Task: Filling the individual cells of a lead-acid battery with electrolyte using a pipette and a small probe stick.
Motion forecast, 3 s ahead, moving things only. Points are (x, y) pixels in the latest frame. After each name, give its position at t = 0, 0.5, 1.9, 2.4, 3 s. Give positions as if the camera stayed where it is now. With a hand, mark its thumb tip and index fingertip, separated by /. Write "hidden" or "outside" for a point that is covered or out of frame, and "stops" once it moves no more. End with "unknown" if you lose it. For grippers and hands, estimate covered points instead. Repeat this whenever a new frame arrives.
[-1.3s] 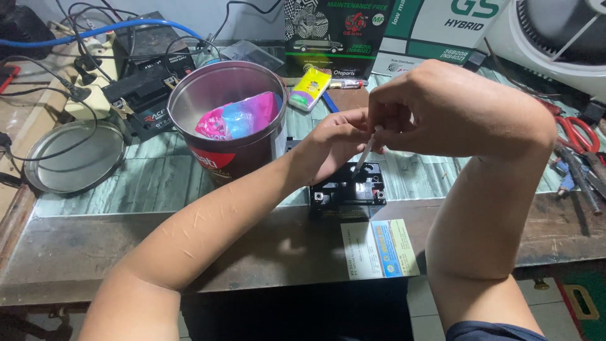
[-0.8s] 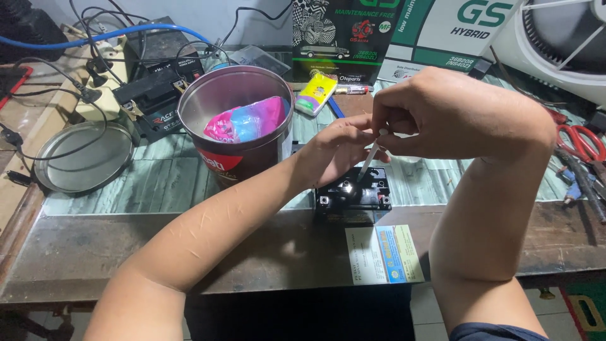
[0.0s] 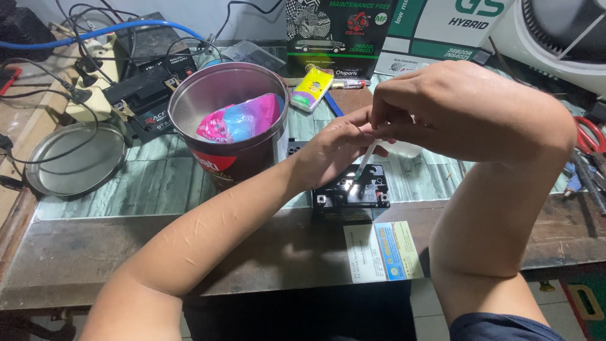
thin clear plastic pipette: (366, 157) (367, 155) (369, 146) stops
left hand: (367, 132)/(394, 116) (366, 133)/(397, 116) (365, 132)/(391, 114) (367, 137)/(380, 135) (366, 136)/(376, 135)
right hand: (379, 130)/(401, 128) (382, 126)/(395, 124) (387, 115)/(402, 110) (384, 113)/(396, 106) (387, 103)/(397, 94)

